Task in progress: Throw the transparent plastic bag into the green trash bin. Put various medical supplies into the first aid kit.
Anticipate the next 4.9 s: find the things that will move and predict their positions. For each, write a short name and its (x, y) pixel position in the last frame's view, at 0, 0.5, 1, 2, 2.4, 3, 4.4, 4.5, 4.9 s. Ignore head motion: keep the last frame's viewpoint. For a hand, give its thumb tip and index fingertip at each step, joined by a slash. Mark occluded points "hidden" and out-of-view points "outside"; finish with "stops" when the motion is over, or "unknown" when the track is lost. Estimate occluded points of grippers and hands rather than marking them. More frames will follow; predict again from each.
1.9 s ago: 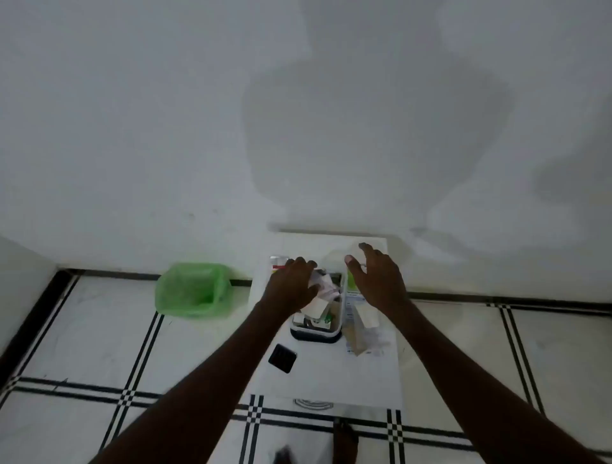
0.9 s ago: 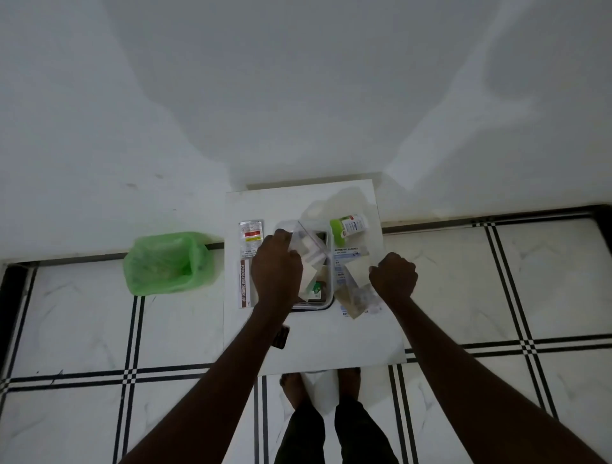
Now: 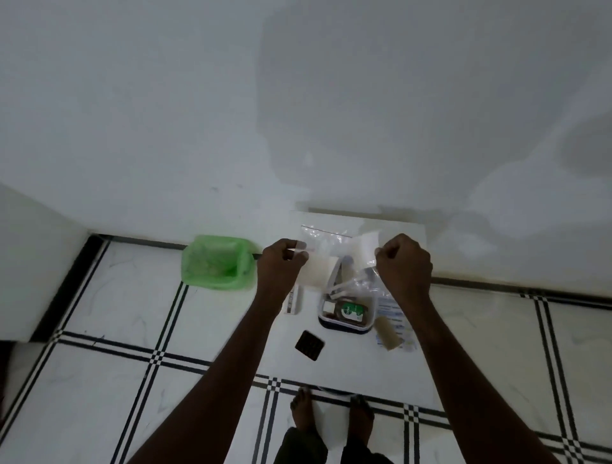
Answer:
transparent plastic bag: (322, 256) (198, 248) (197, 264) hidden hidden hidden hidden hidden hidden
white paper wrapper: (364, 250) (207, 236) (210, 259) hidden hidden hidden hidden hidden hidden
tan bandage roll: (388, 333) hidden hidden hidden hidden (390, 323) (332, 290) (333, 290) (338, 286)
black pill blister pack: (309, 345) (309, 345) (309, 345) (309, 345) (309, 345) (309, 345) (349, 254) hidden hidden
left hand: (303, 256)/(304, 248) (185, 250)/(180, 247) (191, 270)/(189, 269) (188, 220)/(200, 218) (294, 240)/(315, 247) (327, 283)/(341, 289) (335, 256)/(341, 253) (336, 259)/(341, 260) (346, 261)/(351, 258)
right hand: (383, 251)/(385, 255) (231, 233)/(235, 234) (221, 260)/(229, 260) (222, 217)/(215, 221) (345, 246)/(339, 247) (389, 335)/(403, 322) (346, 308)/(346, 290) (351, 307)/(349, 289) (392, 287)/(393, 265)

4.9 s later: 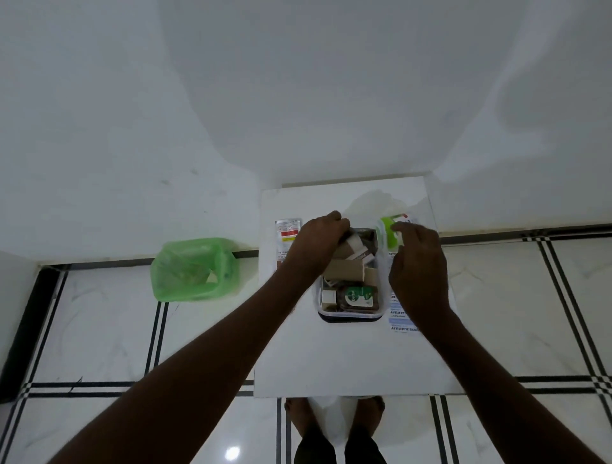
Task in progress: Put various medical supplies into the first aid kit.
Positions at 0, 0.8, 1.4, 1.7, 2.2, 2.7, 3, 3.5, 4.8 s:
white bottle with green cap: (395, 229) (352, 235) (344, 245) (346, 247) (361, 246) (349, 245) (351, 243) (339, 242) (339, 242)
long white ointment box: (282, 288) (282, 288) (284, 270) (285, 258) (381, 252) (373, 249) stops
silver tablet strip with red and yellow stripes: (288, 235) (288, 235) (288, 235) (288, 235) (288, 235) (288, 235) (288, 235) (288, 234) (352, 274)
strip of antiseptic bandages: (403, 311) (403, 311) (403, 311) (403, 311) (403, 311) (403, 311) (403, 311) (403, 311) (409, 288)
left hand: (339, 235)/(344, 230) (302, 232)/(305, 237) (285, 293)/(271, 265) (301, 263)/(271, 237) (351, 254)/(351, 240) (335, 262)/(342, 238) (336, 256)/(344, 236) (297, 249)/(275, 237) (329, 264)/(330, 252)
right hand: (404, 256)/(400, 228) (348, 251)/(347, 211) (341, 259)/(348, 222) (364, 240)/(364, 233) (385, 233)/(389, 229) (373, 270)/(380, 237) (366, 264)/(375, 229) (329, 263)/(345, 229) (410, 289)/(439, 272)

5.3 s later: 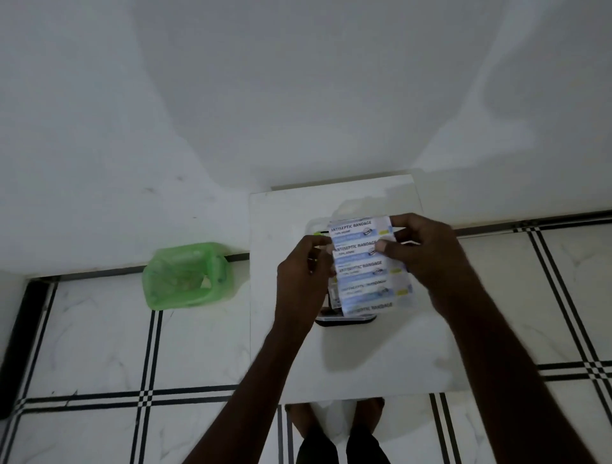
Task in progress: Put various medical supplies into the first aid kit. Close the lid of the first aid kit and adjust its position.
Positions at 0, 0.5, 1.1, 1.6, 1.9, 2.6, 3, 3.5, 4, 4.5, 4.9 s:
long white ointment box: (365, 253) (365, 253) (349, 237) hidden hidden hidden hidden hidden hidden hidden hidden
strip of antiseptic bandages: (368, 265) (339, 274) (319, 258) (301, 279) (301, 279) hidden hidden hidden hidden hidden hidden
clear plastic first aid box: (342, 276) (342, 276) (326, 253) (331, 260) (329, 267) (343, 263) stops
black lid with first aid label: (345, 322) (345, 322) (363, 284) (342, 228) (341, 252) (338, 257) stops
left hand: (328, 247)/(331, 244) (311, 266)/(297, 247) (289, 252)/(295, 251) (310, 260)/(309, 252) (297, 259)/(300, 251) (309, 260)/(303, 251) (310, 271)/(306, 267) (317, 300)/(307, 296) (302, 252)/(300, 251) (301, 218)/(299, 221) (303, 219)/(303, 225)
right hand: (380, 245)/(381, 228) (365, 247)/(373, 235) (382, 275)/(384, 277) (331, 255)/(335, 237) (336, 246)/(334, 237) (366, 260)/(376, 256) (367, 262)/(378, 266) (368, 288)/(374, 293) (368, 239)/(366, 243) (358, 210)/(358, 223) (359, 211)/(360, 220)

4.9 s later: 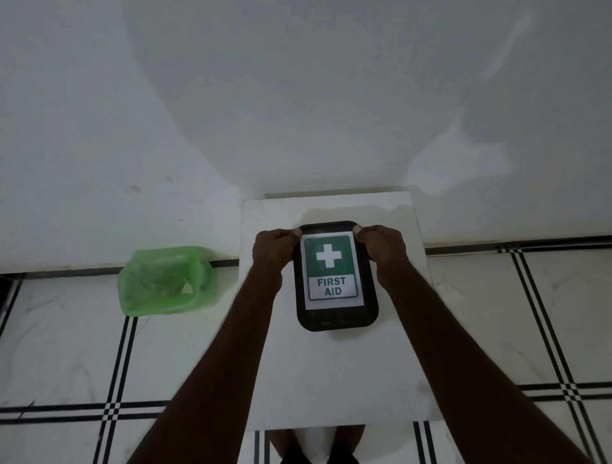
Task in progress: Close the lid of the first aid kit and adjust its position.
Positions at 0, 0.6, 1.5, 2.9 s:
left hand: (298, 231)/(297, 237) (316, 212)/(317, 233) (307, 259)/(302, 272) (320, 280)/(303, 266)
right hand: (357, 226)/(357, 235) (341, 211)/(342, 230) (361, 260)/(360, 287) (345, 271)/(357, 266)

